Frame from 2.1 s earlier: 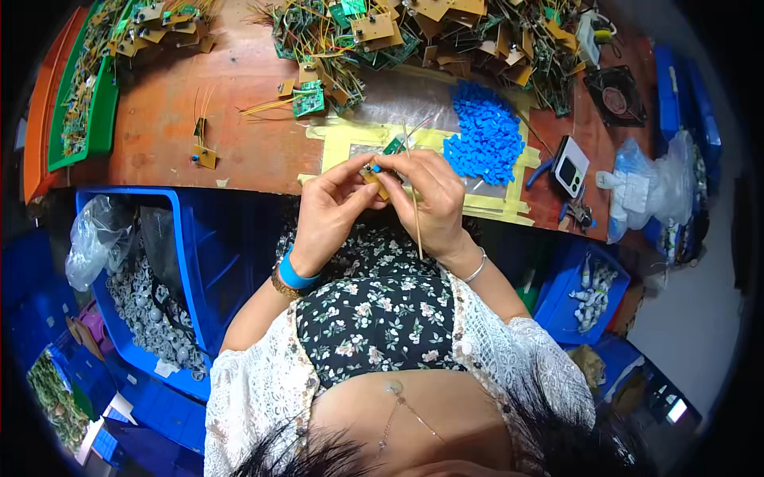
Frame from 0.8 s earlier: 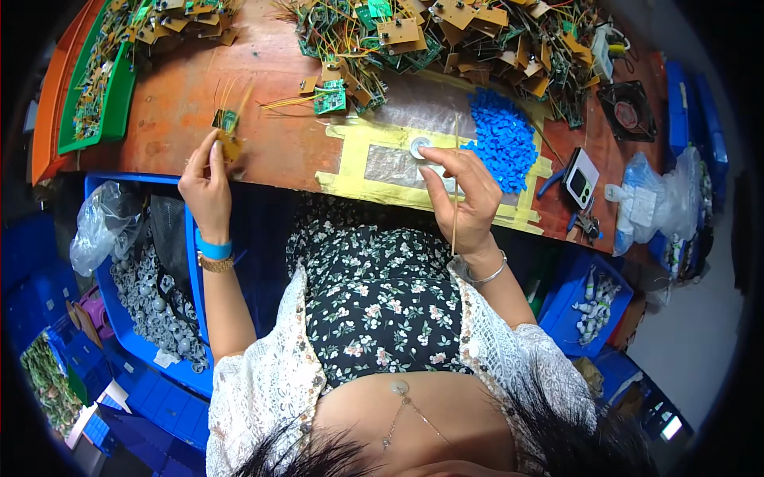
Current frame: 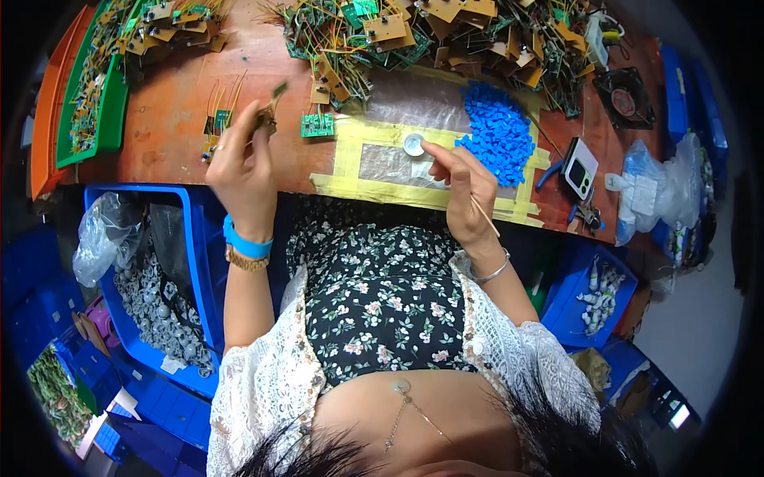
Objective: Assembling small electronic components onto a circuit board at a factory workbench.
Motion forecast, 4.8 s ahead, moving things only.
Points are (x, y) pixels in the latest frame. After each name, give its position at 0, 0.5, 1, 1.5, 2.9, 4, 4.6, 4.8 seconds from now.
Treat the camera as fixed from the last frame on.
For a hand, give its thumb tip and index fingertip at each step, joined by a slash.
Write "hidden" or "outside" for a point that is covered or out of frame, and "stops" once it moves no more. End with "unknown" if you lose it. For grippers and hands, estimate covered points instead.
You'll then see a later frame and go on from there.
thin wooden stick: (480, 210) (468, 186) (461, 210) (449, 224) (432, 196) (443, 184) (475, 185) (472, 182)
tan circuit board with wired green board: (265, 119) (342, 163) (386, 170) (386, 168) (395, 182) (220, 152) (227, 147) (227, 147)
tan circuit board with wired green board: (320, 93) (320, 93) (320, 93) (320, 93) (320, 93) (320, 93) (295, 124) (303, 151)
small blue plastic cap: hidden hidden hidden hidden (397, 172) hidden (216, 151) (216, 151)
left hand: (262, 128)/(259, 103) (328, 158)/(326, 142) (378, 177)/(376, 152) (376, 178)/(373, 151) (394, 188)/(396, 158) (208, 153)/(203, 140) (297, 133)/(289, 105) (295, 152)/(289, 131)
right hand: (456, 162)/(430, 151) (448, 150)/(429, 161) (447, 179)/(404, 186) (414, 198)/(404, 191) (412, 176)/(411, 165) (413, 166)/(412, 150) (459, 148)/(435, 157) (453, 146)/(433, 160)

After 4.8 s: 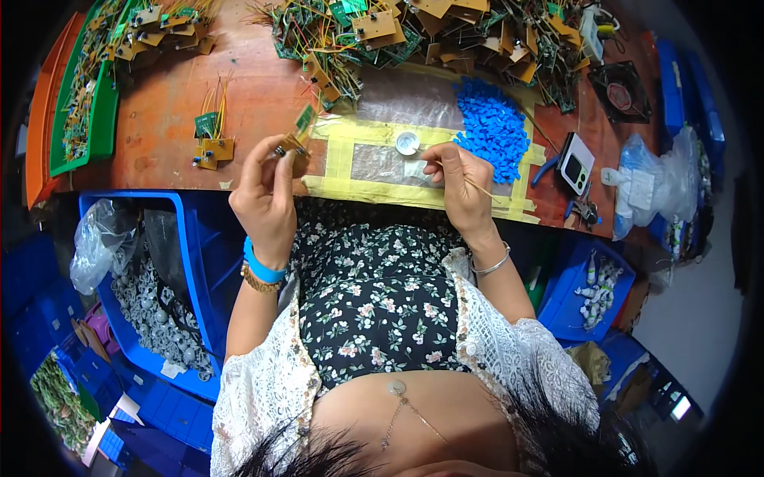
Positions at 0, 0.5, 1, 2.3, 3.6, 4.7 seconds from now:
thin wooden stick: (467, 180) (471, 211) (450, 217) (462, 171) (429, 189) (418, 183)
tan circuit board with wired green board: (294, 153) (356, 172) (370, 173) (353, 162) (382, 171) (381, 178)
left hand: (287, 154)/(280, 132) (352, 177)/(351, 153) (365, 182)/(360, 153) (349, 175)/(342, 142) (380, 181)/(378, 150) (381, 182)/(382, 154)
right hand: (447, 144)/(427, 158) (447, 178)/(411, 183) (424, 192)/(393, 185) (444, 158)/(449, 149) (400, 183)/(396, 174) (396, 170)/(392, 158)

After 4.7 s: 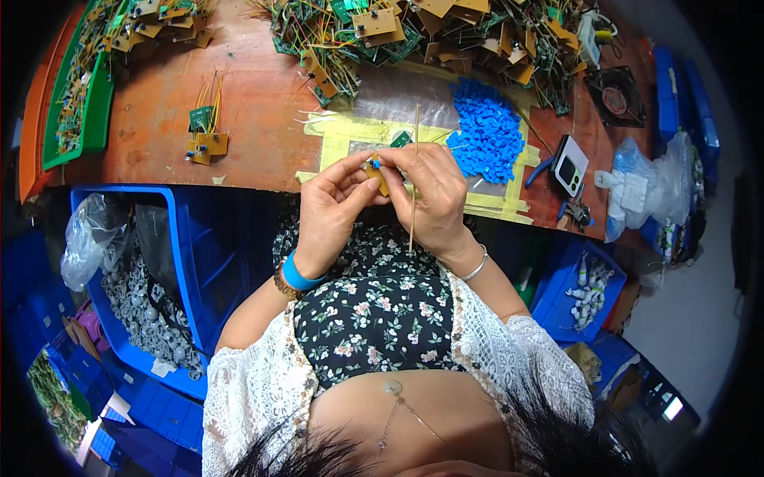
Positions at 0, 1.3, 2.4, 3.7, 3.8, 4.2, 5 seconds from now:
thin wooden stick: (414, 181) (430, 178) (448, 208) (437, 199) (425, 198) (402, 186) (464, 184)
tan circuit board with wired green board: (377, 175) (200, 141) stops
tan circuit board with wired green board: hidden hidden (292, 139) (370, 172) (371, 172) (369, 170) (358, 161)
small blue plastic cap: (376, 163) hidden (190, 142) stops
left hand: (376, 179)/(378, 151) (185, 145)/(177, 134) (302, 150)/(281, 115) (359, 170)/(356, 154) (361, 170)/(357, 154) (357, 167)/(352, 156) (359, 175)/(350, 143)
right hand: (392, 167)/(389, 155) (396, 165)/(394, 147) (418, 167)/(415, 147) (411, 174)/(412, 157) (394, 178)/(401, 156) (365, 191)/(384, 156) (449, 147)/(424, 167)

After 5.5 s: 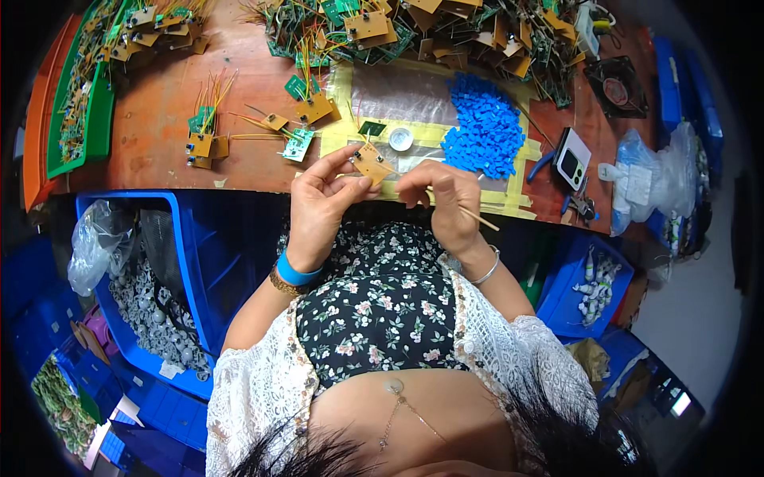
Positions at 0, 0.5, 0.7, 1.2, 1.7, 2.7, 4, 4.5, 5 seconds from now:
thin wooden stick: (460, 207) (437, 206) (428, 207) (492, 179) (454, 178) (415, 177) (413, 192) (412, 192) (437, 205)
tan circuit board with wired green board: (372, 165) (373, 165) (375, 167) (366, 161) (370, 163) (373, 172) (374, 183) (375, 190) (351, 178)
small blue plastic cap: hidden hidden hidden hidden hidden (372, 164) (368, 171) (367, 177) (336, 171)
left hand: (369, 178)/(362, 146) (369, 180)/(364, 147) (371, 179)/(364, 147) (364, 176)/(356, 145) (368, 178)/(360, 146) (378, 182)/(375, 151) (356, 166)/(370, 163) (360, 170)/(370, 172) (320, 162)/(333, 160)
right hand: (446, 172)/(402, 188) (406, 181)/(386, 187) (397, 188)/(386, 190) (467, 167)/(454, 161) (436, 174)/(435, 164) (386, 168)/(387, 156) (382, 174)/(385, 158) (381, 178)/(382, 163) (398, 168)/(395, 152)

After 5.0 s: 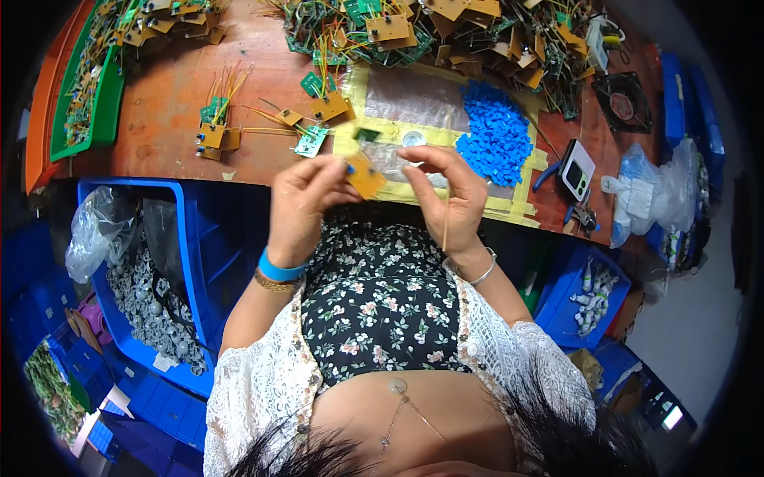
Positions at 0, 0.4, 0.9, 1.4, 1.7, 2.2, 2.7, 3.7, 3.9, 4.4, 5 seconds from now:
thin wooden stick: (448, 209) (449, 193) (465, 206) (494, 217) (481, 199) (470, 194) (478, 203) (483, 183) (466, 165) (459, 172) (417, 199)
tan circuit board with wired green board: (364, 176) (210, 131) stops
tan circuit board with wired green board: (290, 117) (290, 117) (286, 117) (249, 128) (349, 153) (360, 141) (374, 153) (377, 157) (378, 161) (376, 165) (389, 169)
small blue plastic cap: (350, 169) (277, 150) (199, 133) stops
left hand: (334, 159)/(346, 158) (193, 127)/(195, 122) (317, 140)/(303, 121) (259, 143)/(254, 114) (335, 150)/(338, 126) (349, 140)/(349, 117) (371, 174)/(362, 134) (375, 177)/(367, 139) (373, 179)/(366, 141) (372, 183)/(365, 143) (387, 189)/(385, 150)
right hand: (411, 170)/(410, 154) (417, 163)/(417, 153) (446, 162)/(428, 144) (490, 183)/(439, 147) (474, 167)/(437, 163) (467, 168)/(434, 167) (470, 168)/(437, 166) (460, 162)/(457, 149) (463, 147)/(459, 135) (448, 158)/(448, 147) (396, 193)/(393, 178)

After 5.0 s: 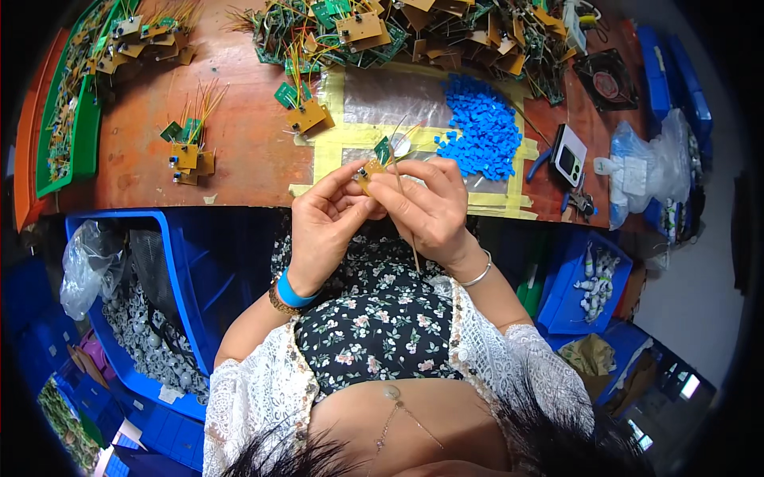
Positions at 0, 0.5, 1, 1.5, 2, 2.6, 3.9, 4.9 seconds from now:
thin wooden stick: (405, 205) (414, 202) (409, 199) (411, 200) (414, 201) (423, 202) (452, 193) (428, 213)
tan circuit board with wired green board: (371, 176) (371, 190) (367, 188) (366, 187) (371, 191) (240, 172) (198, 167) (198, 167)
tan circuit board with wired green board: (307, 116) (307, 116) (307, 116) (307, 116) (307, 116) (307, 116) (305, 163) (359, 171)
left hand: (373, 198)/(366, 158) (375, 201)/(372, 164) (376, 201)/(372, 162) (377, 202)/(374, 164) (378, 203)/(377, 167) (229, 170)/(225, 152) (300, 166)/(293, 141) (355, 187)/(348, 151)
right hand: (383, 202)/(377, 186) (387, 183)/(385, 170) (386, 188)/(385, 167) (386, 185)/(388, 169) (387, 183)/(384, 170) (383, 186)/(385, 181) (443, 160)/(418, 165) (422, 194)/(374, 191)

